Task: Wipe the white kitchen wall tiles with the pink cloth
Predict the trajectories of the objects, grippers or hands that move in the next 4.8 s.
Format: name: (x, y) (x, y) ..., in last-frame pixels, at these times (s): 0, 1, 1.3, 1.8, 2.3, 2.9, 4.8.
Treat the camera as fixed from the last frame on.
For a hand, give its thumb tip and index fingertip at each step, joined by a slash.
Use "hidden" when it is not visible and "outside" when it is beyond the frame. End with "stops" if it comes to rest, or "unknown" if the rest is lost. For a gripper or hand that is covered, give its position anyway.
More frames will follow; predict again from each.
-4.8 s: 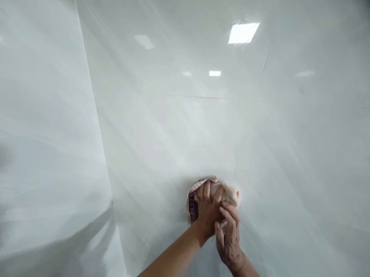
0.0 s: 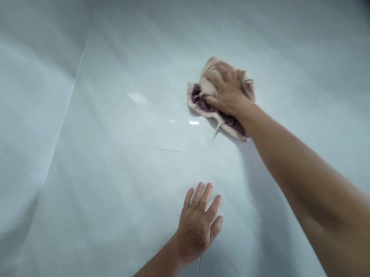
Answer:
pink cloth with purple band: (221, 97) outside outside outside (321, 150) (290, 113) outside
left hand: (218, 215)/(221, 197) (216, 208)/(223, 194) (219, 209)/(223, 194) (219, 209)/(224, 194) (220, 209)/(223, 195) (217, 208)/(220, 196) (217, 207)/(215, 195)
right hand: (203, 98)/(205, 78) outside outside outside (286, 146)/(299, 123) (272, 112)/(278, 90) outside

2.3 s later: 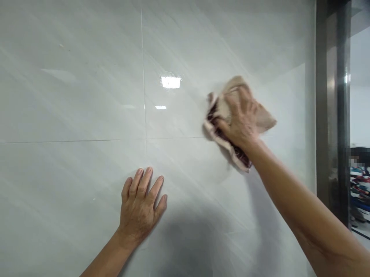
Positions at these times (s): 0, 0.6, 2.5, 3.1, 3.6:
pink cloth with purple band: (238, 122) (217, 90) (260, 232) (244, 227) (230, 222)
right hand: (217, 122)/(224, 99) (202, 90)/(206, 65) (253, 239)/(251, 223) unknown

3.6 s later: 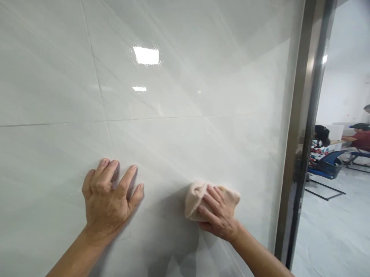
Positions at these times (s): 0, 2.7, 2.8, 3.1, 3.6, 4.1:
pink cloth with purple band: (210, 202) (199, 217) (171, 231) (185, 270) (257, 241) (181, 210)
left hand: (140, 183)/(137, 169) (147, 188)/(138, 169) (145, 187)/(138, 169) (146, 187)/(139, 171) (146, 186)/(138, 171) (142, 187)/(137, 169)
right hand: (197, 199)/(200, 184) (186, 225)/(201, 210) (153, 262)/(153, 243) outside (261, 233)/(277, 233) (170, 231)/(176, 210)

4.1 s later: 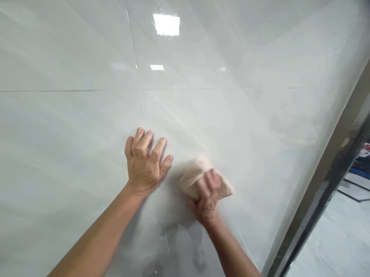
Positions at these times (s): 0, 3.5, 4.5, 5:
pink cloth with purple band: (202, 180) (119, 137) (52, 108) (167, 216)
left hand: (170, 156)/(165, 139) (141, 136)/(129, 117) (77, 99)/(61, 77) (172, 205)/(172, 193)
right hand: (192, 195)/(198, 179) (217, 252)/(210, 245) (197, 131)/(197, 111) (198, 132)/(199, 112)

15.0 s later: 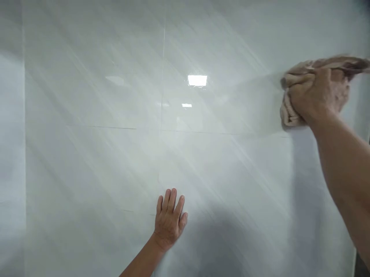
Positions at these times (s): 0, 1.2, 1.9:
pink cloth with purple band: (317, 86) hidden (189, 181)
left hand: (184, 211)/(184, 197) (164, 184)/(162, 169) (159, 163)/(154, 147)

